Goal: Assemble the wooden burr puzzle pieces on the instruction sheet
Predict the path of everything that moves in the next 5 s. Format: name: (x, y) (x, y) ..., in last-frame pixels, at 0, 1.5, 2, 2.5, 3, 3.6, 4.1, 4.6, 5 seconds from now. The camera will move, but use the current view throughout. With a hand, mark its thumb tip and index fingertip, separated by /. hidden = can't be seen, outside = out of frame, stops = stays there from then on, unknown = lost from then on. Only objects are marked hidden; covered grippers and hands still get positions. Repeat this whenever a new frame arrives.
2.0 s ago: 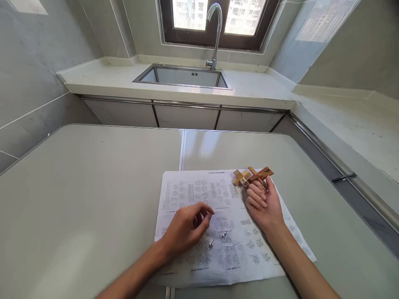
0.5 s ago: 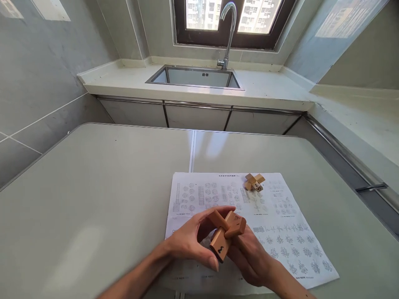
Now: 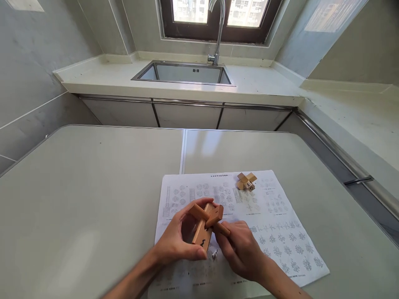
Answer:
reddish-brown flat-slat wooden puzzle: (208, 224) (193, 205) (196, 209) (196, 210) (209, 220) (210, 229) (213, 224) (212, 224) (218, 225)
left hand: (206, 262)/(214, 202) (180, 215)/(195, 187) (173, 195)/(202, 192) (180, 201)/(202, 193) (216, 248)/(212, 201) (221, 271)/(214, 214) (223, 259)/(213, 206) (209, 233)/(203, 249) (208, 236)/(203, 252)
right hand: (218, 234)/(224, 249) (219, 210)/(211, 206) (212, 220)/(210, 224) (213, 221)/(206, 218) (213, 227)/(206, 211) (213, 224)/(205, 209) (219, 220)/(211, 205) (224, 217)/(216, 205) (231, 203)/(226, 186)

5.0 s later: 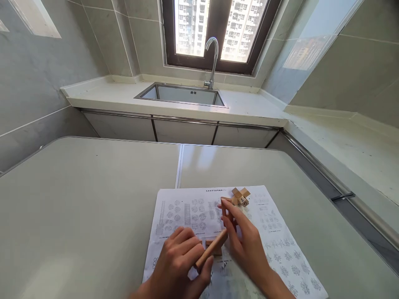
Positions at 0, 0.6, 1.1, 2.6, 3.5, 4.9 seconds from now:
reddish-brown flat-slat wooden puzzle: (214, 243) (211, 248) (212, 249) (204, 248) (183, 207) (172, 203)
left hand: (205, 255)/(199, 274) (207, 265)/(203, 281) (205, 263)/(200, 264) (197, 254)/(205, 236) (179, 213)/(175, 211) (148, 194)/(127, 208)
right hand: (227, 219)/(222, 202) (219, 223)/(213, 223) (217, 223)/(213, 221) (214, 228)/(205, 227) (218, 222)/(215, 215) (227, 213)/(225, 217)

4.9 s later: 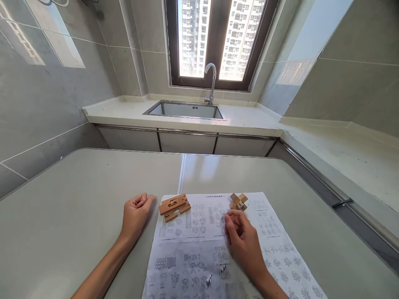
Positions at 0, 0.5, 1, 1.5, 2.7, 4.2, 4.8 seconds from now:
light wooden block burr puzzle: (238, 202) (240, 205) (237, 201) (226, 205) (206, 243) (204, 221) (203, 226)
left hand: (154, 197)/(136, 209) (153, 197)/(133, 211) (145, 196)/(127, 207) (174, 194)/(160, 204) (224, 251)/(213, 267) (220, 237)/(213, 215) (216, 242)/(208, 219)
right hand: (226, 216)/(225, 220) (239, 207)/(240, 200) (240, 201)/(240, 202) (230, 199)/(238, 208) (218, 247)/(216, 249) (205, 231)/(205, 226) (203, 230)/(202, 221)

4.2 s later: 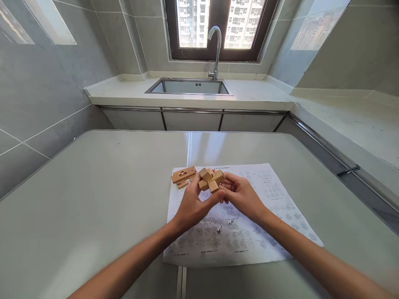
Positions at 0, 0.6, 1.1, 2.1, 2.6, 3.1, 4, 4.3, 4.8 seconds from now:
light wooden block burr puzzle: (211, 180) (209, 187) (207, 186) (212, 195) (208, 190) (203, 184) (206, 188) (212, 188) (209, 192)
left hand: (225, 190)/(219, 176) (221, 197)/(214, 181) (220, 196)/(213, 179) (225, 220)/(219, 182) (218, 204)/(210, 180) (203, 186)/(204, 176) (216, 198)/(210, 181) (216, 203)/(209, 181) (206, 207)/(204, 183)
right hand: (212, 186)/(212, 185) (209, 190)/(208, 185) (211, 189)/(207, 180) (224, 186)/(204, 184) (221, 187)/(210, 187) (211, 192)/(214, 176) (215, 189)/(210, 192) (230, 180)/(223, 194) (223, 192)/(227, 197)

